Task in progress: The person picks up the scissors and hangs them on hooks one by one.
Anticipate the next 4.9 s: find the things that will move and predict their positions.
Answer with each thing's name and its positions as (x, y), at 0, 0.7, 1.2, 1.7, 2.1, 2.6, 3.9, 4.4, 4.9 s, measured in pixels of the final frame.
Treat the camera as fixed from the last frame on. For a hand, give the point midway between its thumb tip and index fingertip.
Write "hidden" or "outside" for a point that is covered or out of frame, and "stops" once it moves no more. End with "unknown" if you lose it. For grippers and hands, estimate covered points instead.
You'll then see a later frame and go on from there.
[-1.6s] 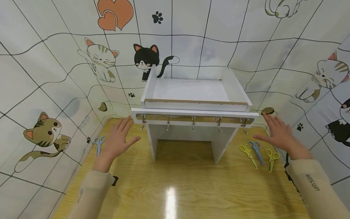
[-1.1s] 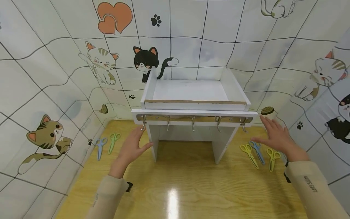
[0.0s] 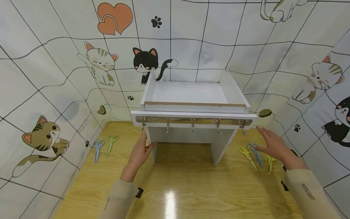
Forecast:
right hand: (257, 137) (260, 146) (265, 151) (267, 157) (269, 161) (270, 165) (273, 173) (273, 175) (270, 170)

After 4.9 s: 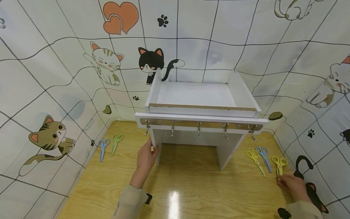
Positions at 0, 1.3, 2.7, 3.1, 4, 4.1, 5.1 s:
yellow scissors: (280, 165) (274, 137) (279, 137) (265, 143) (250, 146) (251, 147) (245, 143)
right hand: (280, 176) (279, 153) (278, 151) (269, 155) (262, 157) (262, 157) (269, 155)

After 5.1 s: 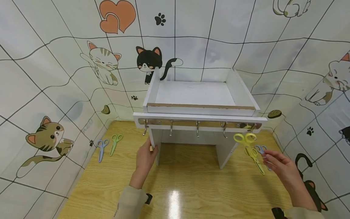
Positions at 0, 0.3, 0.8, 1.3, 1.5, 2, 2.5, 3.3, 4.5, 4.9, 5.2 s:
blue scissors: (262, 153) (262, 153) (262, 153) (262, 153) (262, 153) (265, 154) (265, 155) hidden (278, 125) (264, 130) (253, 135)
right hand: (268, 154) (270, 153) (271, 156) (275, 160) (274, 161) (273, 165) (272, 166) unknown

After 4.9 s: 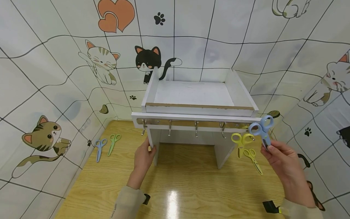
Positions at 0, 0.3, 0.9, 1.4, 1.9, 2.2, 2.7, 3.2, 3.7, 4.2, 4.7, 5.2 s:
blue scissors: (263, 131) (252, 135) (232, 143) (224, 144) (221, 144) (218, 142) stops
right hand: (272, 144) (263, 147) (245, 153) (238, 154) (233, 157) (234, 158) (243, 160) (257, 160) (261, 161) (265, 164) (262, 168) (262, 170)

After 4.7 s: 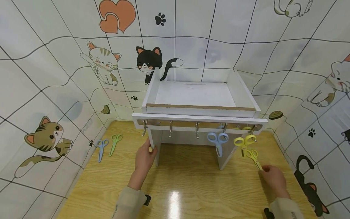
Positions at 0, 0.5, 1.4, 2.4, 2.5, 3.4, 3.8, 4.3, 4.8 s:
yellow scissors: (255, 159) (255, 159) (259, 153) (280, 121) (280, 119) (247, 129) (223, 141) (201, 146) (200, 147)
right hand: (265, 170) (265, 171) (265, 165) (280, 136) (280, 135) (255, 145) (236, 154) (218, 157) (214, 160)

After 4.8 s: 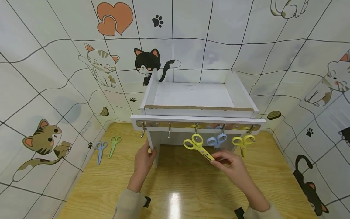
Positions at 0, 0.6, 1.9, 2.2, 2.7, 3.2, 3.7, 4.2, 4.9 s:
yellow scissors: (199, 147) (192, 143) stops
green scissors: (114, 144) (114, 144) (114, 144) (114, 144) (114, 144) (114, 144) (115, 144) (117, 145) (116, 132)
left hand: (157, 145) (157, 145) (157, 144) (156, 144) (121, 148) (110, 156) (110, 157) (112, 158) (122, 146)
right hand: (213, 160) (221, 161) (228, 152) (227, 154) stops

